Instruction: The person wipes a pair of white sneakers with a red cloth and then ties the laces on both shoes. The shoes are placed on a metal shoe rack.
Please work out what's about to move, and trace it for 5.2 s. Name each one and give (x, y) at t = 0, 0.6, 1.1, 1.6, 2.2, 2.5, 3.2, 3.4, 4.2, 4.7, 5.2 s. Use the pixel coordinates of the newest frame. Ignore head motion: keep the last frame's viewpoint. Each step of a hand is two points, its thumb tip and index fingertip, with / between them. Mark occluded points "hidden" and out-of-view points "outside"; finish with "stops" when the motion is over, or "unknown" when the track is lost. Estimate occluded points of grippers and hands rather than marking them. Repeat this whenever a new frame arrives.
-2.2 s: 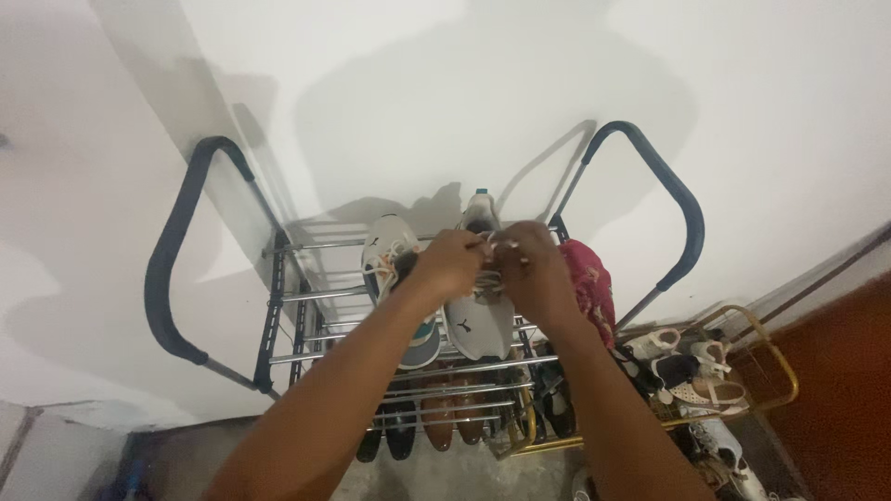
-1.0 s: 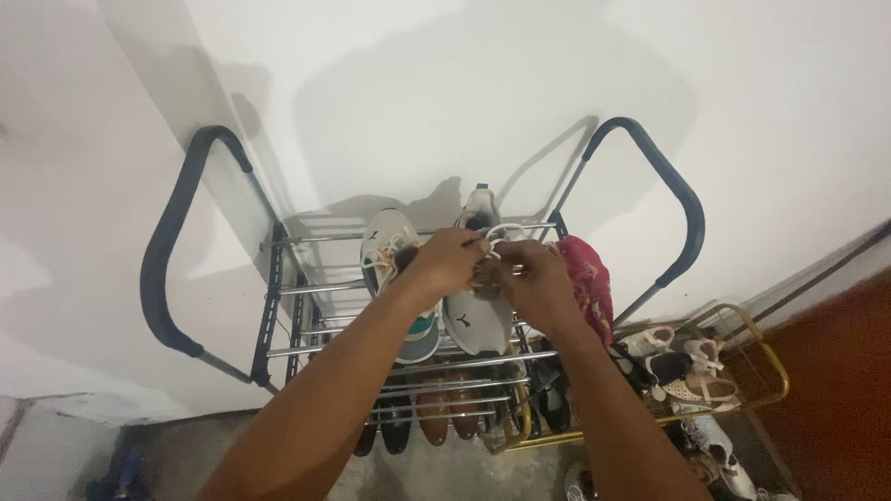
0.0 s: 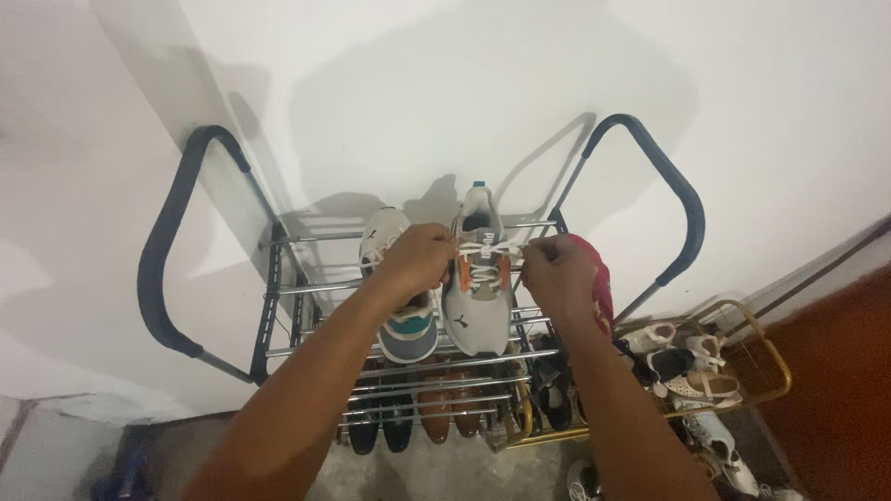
white Puma sneaker with orange trim: (479, 278) (479, 277) (481, 276) (480, 277) (486, 278) (487, 276) (497, 272) (496, 270) (440, 263) stops
white Puma sneaker with orange trim: (395, 278) (395, 278) (395, 278) (395, 278) (395, 278) (395, 278) (395, 278) (395, 278) (400, 285) (384, 289) (373, 290)
red patterned cloth: (593, 281) (593, 281) (593, 281) (593, 281) (593, 281) (593, 281) (593, 281) (593, 281) (593, 281) (593, 281) (562, 273)
left hand: (451, 245)/(453, 258) (477, 257)/(464, 253) (474, 257)/(463, 253) (474, 253)/(463, 260) (496, 235)/(488, 230) (495, 244)/(484, 236) (504, 236)/(496, 225) (495, 243)/(500, 222) (401, 258)/(372, 249) (375, 276)/(366, 266) (383, 245)/(374, 239)
right hand: (530, 249)/(530, 248) (526, 253)/(525, 249) (504, 250)/(499, 252) (507, 249)/(506, 249) (514, 277)/(511, 276) (518, 273)/(518, 273) (509, 266)/(517, 260) (513, 268)/(520, 259) (429, 260)/(440, 242) (409, 251)/(414, 243) (546, 255)/(542, 248)

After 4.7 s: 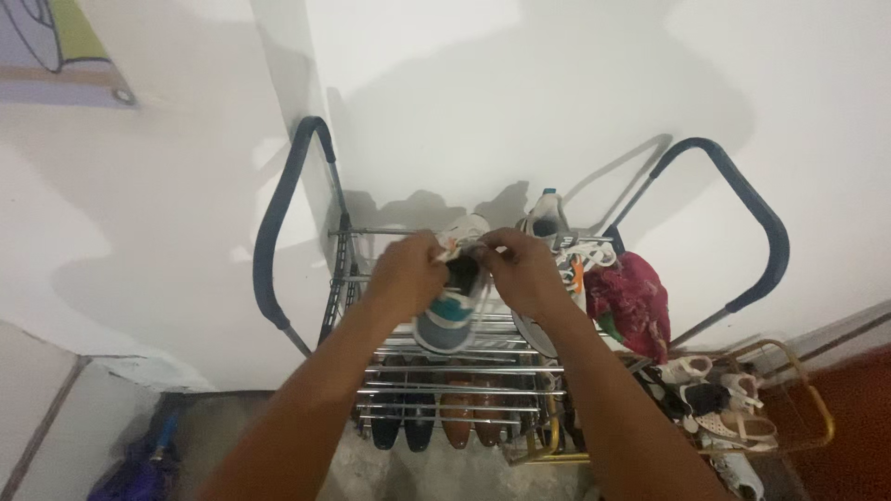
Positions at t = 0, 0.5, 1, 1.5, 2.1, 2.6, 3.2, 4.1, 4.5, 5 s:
white Puma sneaker with orange trim: (454, 287) (445, 287) (459, 292) (447, 272) (456, 290) (463, 294) (473, 269) (716, 344) (842, 442) outside
red patterned cloth: (631, 302) (610, 293) (652, 283) (578, 313) (556, 282) (550, 263) (533, 263) (766, 334) (868, 450) outside
left hand: (441, 273)/(432, 262) (457, 243)/(446, 236) (493, 239)/(483, 241) (569, 274)/(560, 257) (489, 254)/(443, 241) (485, 233)/(441, 253) (463, 240)/(435, 243) (665, 372)/(635, 369) (776, 469)/(737, 448) outside
right hand: (479, 252)/(482, 245) (615, 273)/(609, 265) (656, 278)/(656, 282) (662, 295)/(615, 278) (587, 273)/(587, 254) (617, 255)/(594, 249) (596, 262)/(573, 256) (766, 358)/(782, 342) (861, 442)/(879, 440) outside

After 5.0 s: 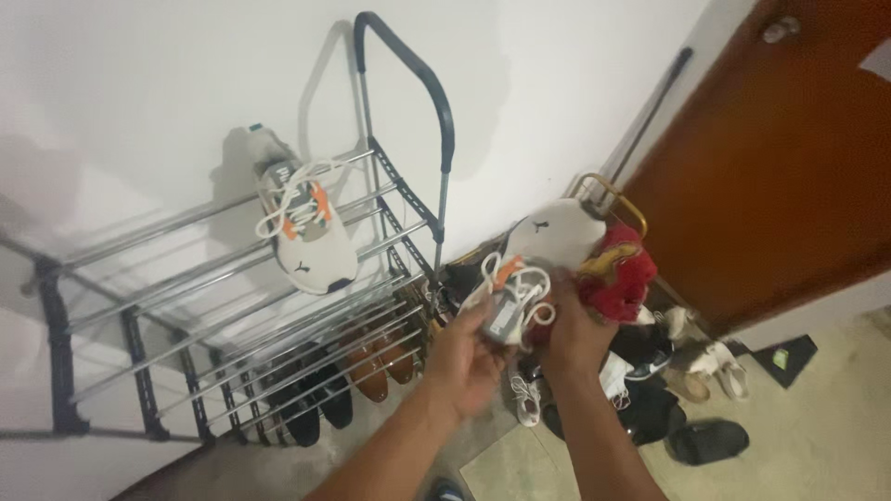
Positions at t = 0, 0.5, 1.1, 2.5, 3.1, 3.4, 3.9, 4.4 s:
white Puma sneaker with orange trim: (529, 270) (499, 288) (483, 313) (458, 292) (483, 279) (500, 267) (516, 277) (504, 274)
red patterned cloth: (615, 276) (583, 299) (481, 286) (508, 288) (542, 268) (550, 319) (594, 286) (570, 260)
left hand: (489, 292)/(504, 292) (462, 299)/(488, 297) (495, 354)/(502, 348) (471, 318)/(473, 325) (454, 269)/(493, 267) (445, 268)/(486, 261) (487, 280)/(510, 292) (501, 305)/(497, 318)
right hand: (561, 273)/(579, 261) (535, 299)/(555, 289) (458, 310)/(473, 284) (493, 317)/(513, 273) (524, 290)/(557, 259) (539, 317)/(534, 304) (556, 275)/(572, 269) (538, 255)/(565, 240)

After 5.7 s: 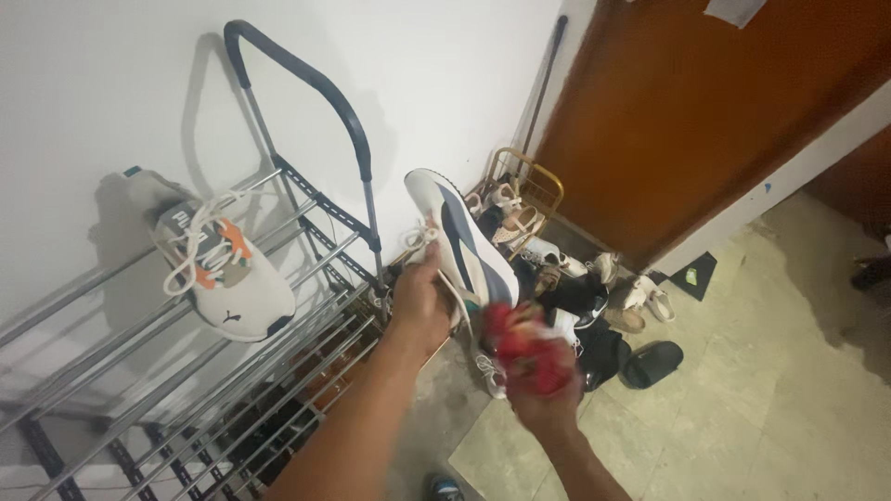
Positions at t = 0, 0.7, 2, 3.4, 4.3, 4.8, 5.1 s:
white Puma sneaker with orange trim: (459, 250) (459, 248) (463, 296) (332, 346) (247, 290) (139, 321) (124, 342)
red patterned cloth: (528, 354) (529, 344) (538, 233) (299, 210) stops
left hand: (436, 245)/(455, 243) (430, 245)/(457, 247) (458, 316)/(444, 336) (336, 367)/(332, 390) (179, 308)/(178, 287) (78, 326)/(64, 300) (57, 350)/(41, 332)
right hand: (512, 352)/(531, 313) (527, 337)/(534, 313) (518, 215)/(520, 218) (310, 264)/(294, 222) (280, 251)/(280, 253) (165, 320)/(192, 300) (157, 348)/(190, 328)

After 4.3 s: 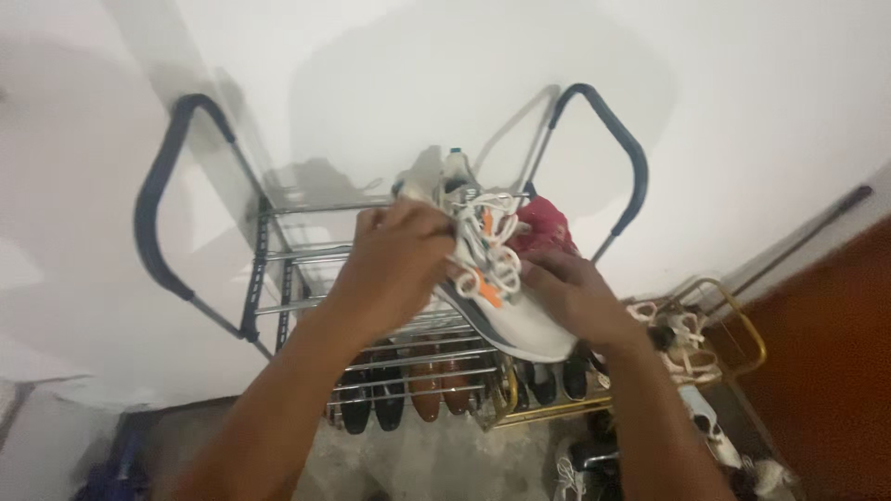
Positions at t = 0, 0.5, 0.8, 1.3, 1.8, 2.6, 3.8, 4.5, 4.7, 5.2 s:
white Puma sneaker with orange trim: (487, 283) (390, 249) (372, 256) (377, 263) (382, 263) (386, 263) (386, 260) stops
left hand: (450, 269)/(455, 254) (356, 229)/(359, 206) (337, 236)/(335, 218) (344, 249)/(348, 247) (347, 254)/(356, 239) (332, 234)/(348, 244) (357, 251)/(364, 251) (360, 247)/(363, 243) (343, 240)/(359, 247) (371, 256)/(367, 255)
right hand: (525, 268)/(514, 265) (411, 262)/(426, 256) (391, 276)/(410, 274) (419, 241)/(417, 234) (419, 253)/(415, 246) (433, 231)/(428, 241) (411, 249)/(412, 255) (417, 242)/(415, 250) (425, 234)/(426, 245) (414, 255)/(416, 258)

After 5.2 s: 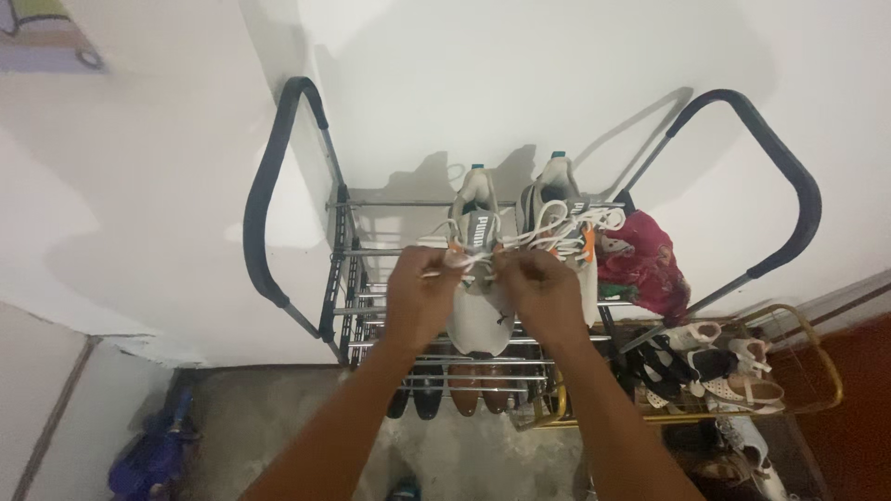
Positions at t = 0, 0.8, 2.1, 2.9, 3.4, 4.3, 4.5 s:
left hand: (461, 261)/(452, 257) (475, 267)/(473, 255) (461, 265)/(465, 247) (467, 261)/(453, 256) (462, 256)/(455, 247) (442, 230)/(445, 234) (425, 223)/(431, 224)
right hand: (505, 265)/(502, 266) (496, 258)/(488, 244) (501, 251)/(496, 268) (510, 245)/(508, 253) (518, 244)/(512, 254) (524, 239)/(516, 243) (533, 235)/(524, 237)

